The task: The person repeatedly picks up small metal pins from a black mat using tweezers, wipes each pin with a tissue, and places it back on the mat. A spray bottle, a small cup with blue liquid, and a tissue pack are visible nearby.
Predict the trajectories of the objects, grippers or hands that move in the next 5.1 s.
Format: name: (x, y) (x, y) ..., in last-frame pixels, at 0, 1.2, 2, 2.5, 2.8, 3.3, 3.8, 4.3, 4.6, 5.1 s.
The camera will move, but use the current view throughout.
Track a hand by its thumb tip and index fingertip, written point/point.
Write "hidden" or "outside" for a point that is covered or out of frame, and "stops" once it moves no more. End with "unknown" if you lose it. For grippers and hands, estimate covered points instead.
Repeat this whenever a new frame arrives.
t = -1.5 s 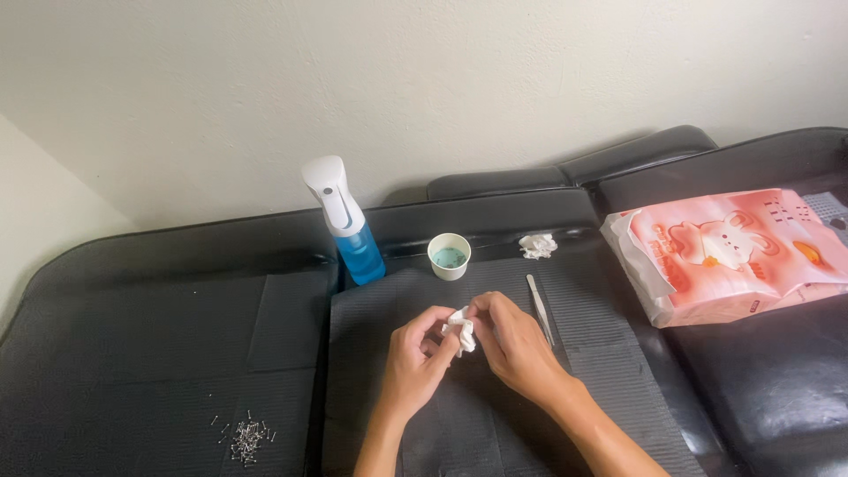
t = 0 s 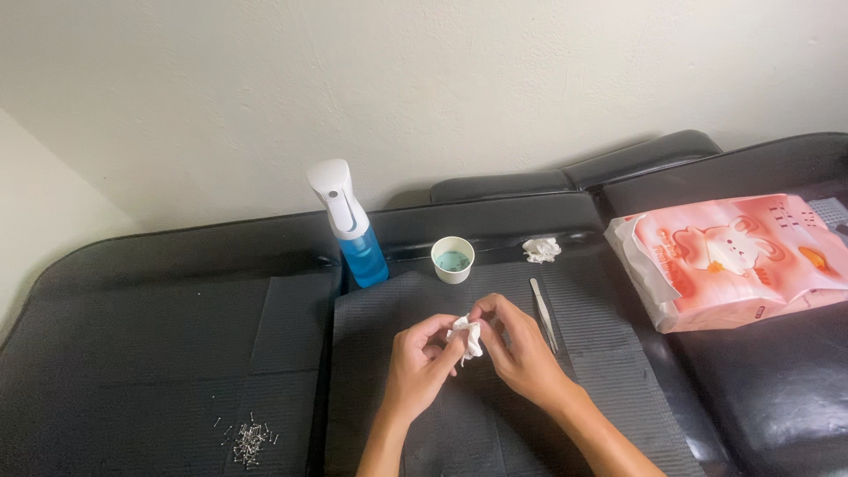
right hand: (477, 321)/(474, 323) (475, 321)/(472, 322) (485, 324)/(485, 328) (495, 319)/(491, 328) (484, 326)/(480, 329) (485, 322)/(485, 332) (481, 324)/(485, 326) stops

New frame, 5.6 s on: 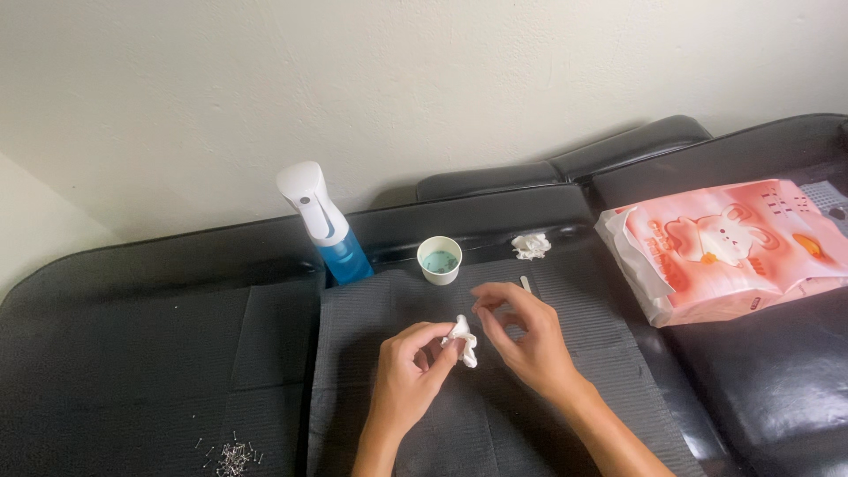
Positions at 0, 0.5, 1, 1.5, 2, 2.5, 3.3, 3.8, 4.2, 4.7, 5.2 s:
crumpled white tissue: (462, 341) (462, 340) (459, 343) (453, 343) (441, 339) (359, 361) outside (316, 409) (420, 307) (408, 316) (407, 315)
metal tweezers: (526, 285) (526, 285) (526, 285) (526, 285) (526, 285) (526, 285) (526, 285) (526, 285) (531, 295) (502, 228) (447, 237)
small metal pin: (474, 311) (469, 321) (471, 319) (474, 316) (476, 314) (450, 325) (218, 465) hidden hidden hidden hidden
left hand: (460, 342)/(464, 335) (462, 341)/(465, 336) (457, 338)/(464, 334) (450, 340)/(460, 341) (440, 332)/(445, 334) (350, 362)/(365, 347) outside (305, 414)/(321, 401) (411, 306)/(422, 298) (401, 313)/(411, 310) (400, 312)/(410, 309)
right hand: (482, 312)/(474, 298) (473, 317)/(471, 320) (462, 329)/(466, 326) (463, 330)/(468, 333) (484, 311)/(486, 316) (457, 324)/(462, 331) (227, 466)/(234, 465) (391, 358)/(388, 359) (523, 305)/(557, 314) (497, 245)/(488, 264) (448, 245)/(450, 240)

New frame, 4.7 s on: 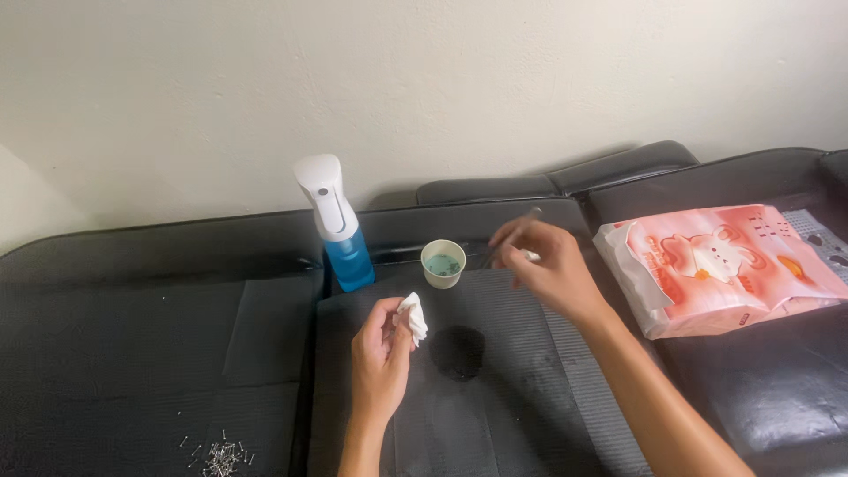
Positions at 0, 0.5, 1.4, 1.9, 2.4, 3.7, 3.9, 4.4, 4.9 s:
crumpled white tissue: (413, 318) (413, 317) (414, 319) (414, 317) (413, 319) (417, 321) (418, 322) (421, 325) (431, 330)
metal tweezers: (514, 235) (452, 242) (450, 246) (461, 237) (474, 305) (539, 327) stops
left hand: (407, 315)/(416, 312) (407, 313)/(416, 311) (408, 313)/(417, 311) (407, 313)/(417, 312) (408, 314)/(418, 312) (410, 317)/(418, 314) (413, 317)/(420, 317) (418, 320)/(424, 321) (430, 326)/(432, 328)
right hand: (507, 251)/(497, 269) (452, 251)/(454, 246) (454, 250)/(456, 246) (468, 243)/(468, 244) (479, 312)/(479, 309) (476, 339)/(476, 341) (470, 344)/(469, 347) stops

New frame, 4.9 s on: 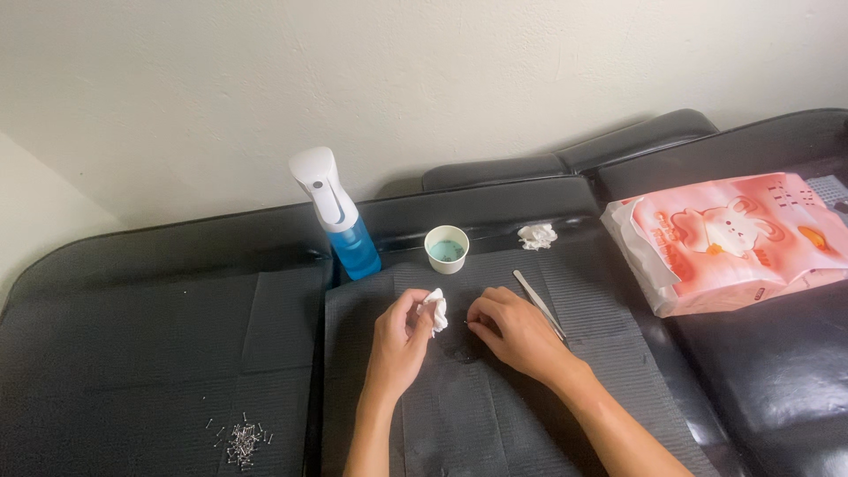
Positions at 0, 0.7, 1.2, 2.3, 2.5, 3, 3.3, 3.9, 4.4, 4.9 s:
crumpled white tissue: (435, 310) (457, 327) stops
left hand: (433, 306)/(436, 308) (458, 318)/(460, 327) (458, 322)/(458, 324) (455, 322)/(456, 327) (454, 324)/(457, 329) (455, 324)/(456, 329) (447, 321)/(454, 319) (451, 319)/(457, 316) stops
right hand: (472, 325)/(474, 326) (471, 314)/(469, 319) (471, 313)/(470, 318) (477, 312)/(474, 320) (475, 315)/(471, 321) (476, 316)/(471, 321) (476, 317)/(472, 318) (482, 302)/(474, 304) (465, 314)/(463, 309) (464, 319)/(462, 310)

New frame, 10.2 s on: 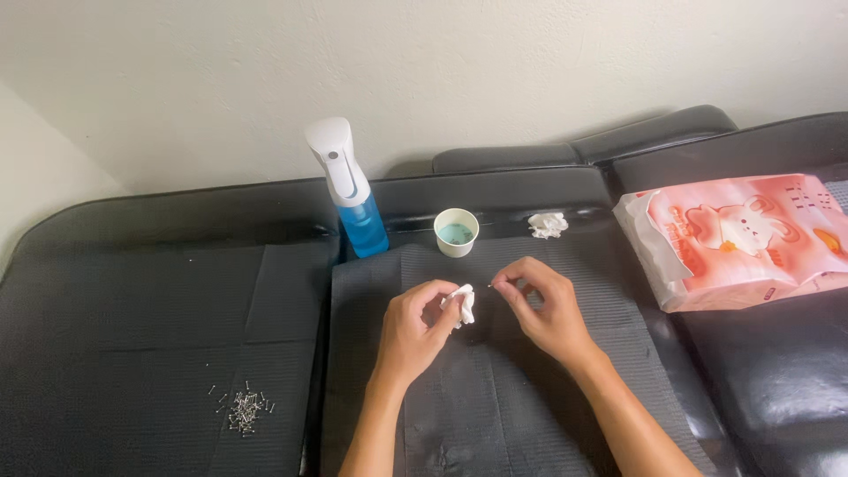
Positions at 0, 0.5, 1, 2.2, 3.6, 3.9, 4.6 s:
crumpled white tissue: (462, 303) (412, 318) (224, 387) (429, 297) (429, 283) stops
metal tweezers: (533, 274) (533, 274) (533, 274) (539, 293) (480, 202) (472, 212) (473, 206)
small metal pin: (490, 285) (513, 271) (326, 368) hidden hidden hidden hidden
left hand: (460, 297)/(467, 295) (403, 312)/(418, 307) (206, 387)/(223, 371) (420, 293)/(429, 293) (419, 278)/(426, 273) stops
right hand: (496, 282)/(495, 286) (526, 267)/(519, 276) (330, 365)/(329, 367) (540, 286)/(558, 297) (473, 211)/(470, 202) (468, 219)/(473, 212) (468, 213)/(472, 209)

